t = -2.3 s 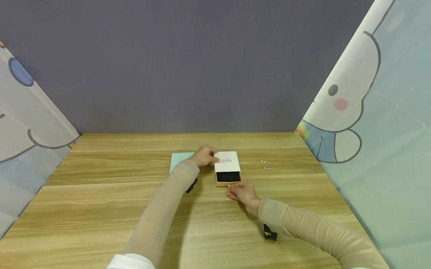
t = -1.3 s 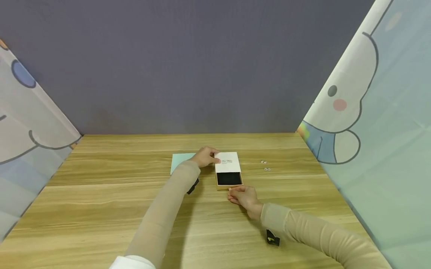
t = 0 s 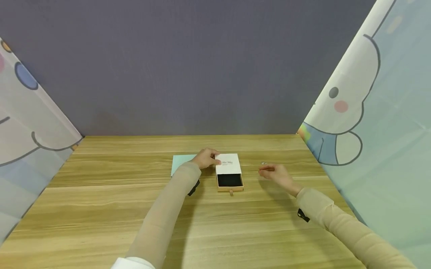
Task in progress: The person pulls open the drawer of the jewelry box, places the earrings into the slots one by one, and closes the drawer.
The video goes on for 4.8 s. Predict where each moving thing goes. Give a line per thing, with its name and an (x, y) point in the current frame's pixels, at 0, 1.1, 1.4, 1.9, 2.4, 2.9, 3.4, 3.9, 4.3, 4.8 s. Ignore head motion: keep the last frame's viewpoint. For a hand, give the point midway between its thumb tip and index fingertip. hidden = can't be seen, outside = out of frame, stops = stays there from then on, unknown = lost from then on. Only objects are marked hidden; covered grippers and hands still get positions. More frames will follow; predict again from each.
small silver heart earring: (270, 171) (270, 171) (269, 171) (270, 170) (270, 171) (269, 169) (267, 163) (262, 159) (257, 160) (250, 163)
right hand: (261, 173) (272, 173) (271, 172) (272, 173) (272, 172) (272, 170) (269, 165) (264, 161) (260, 162) (251, 165)

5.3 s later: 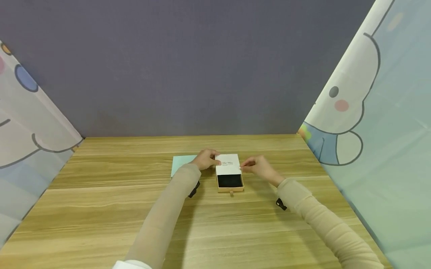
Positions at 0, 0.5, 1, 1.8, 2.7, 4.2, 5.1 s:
small silver heart earring: (240, 168) (232, 173) (226, 180) stops
right hand: (241, 170) (233, 176) (226, 182) (224, 186) (225, 186) (225, 184) (238, 170)

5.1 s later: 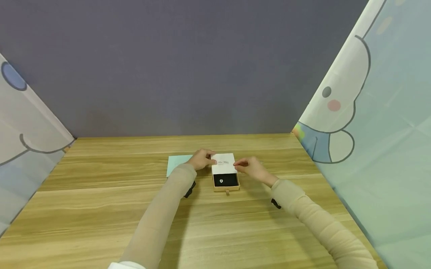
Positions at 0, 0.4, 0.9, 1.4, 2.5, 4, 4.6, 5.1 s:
small silver heart earring: (263, 169) (263, 169) (263, 169) (263, 169) (260, 169) (248, 166) (242, 168) (237, 170)
right hand: (235, 169) (249, 164) (261, 164) (266, 169) (262, 172) (250, 168) (244, 170) (238, 173)

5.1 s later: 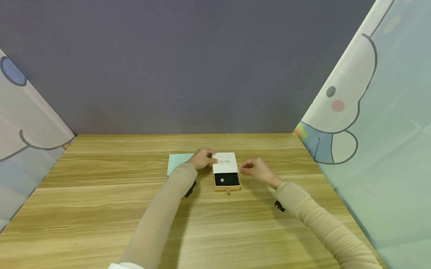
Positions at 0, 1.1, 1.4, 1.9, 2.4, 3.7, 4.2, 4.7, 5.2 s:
small silver heart earring: (239, 170) (231, 179) stops
right hand: (240, 173) (231, 182) (231, 182) (232, 183) (231, 183) (231, 182) (233, 179) (232, 190) (227, 198)

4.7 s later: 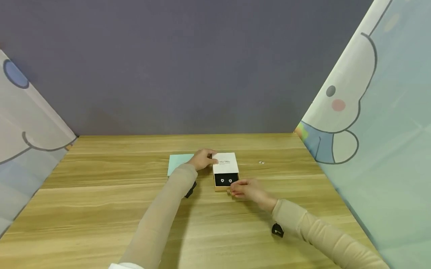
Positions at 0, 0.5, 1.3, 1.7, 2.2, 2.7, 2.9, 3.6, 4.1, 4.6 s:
right hand: (231, 190) (227, 198) (227, 196) (227, 196) (226, 193) (226, 188) (225, 186) (225, 183) stops

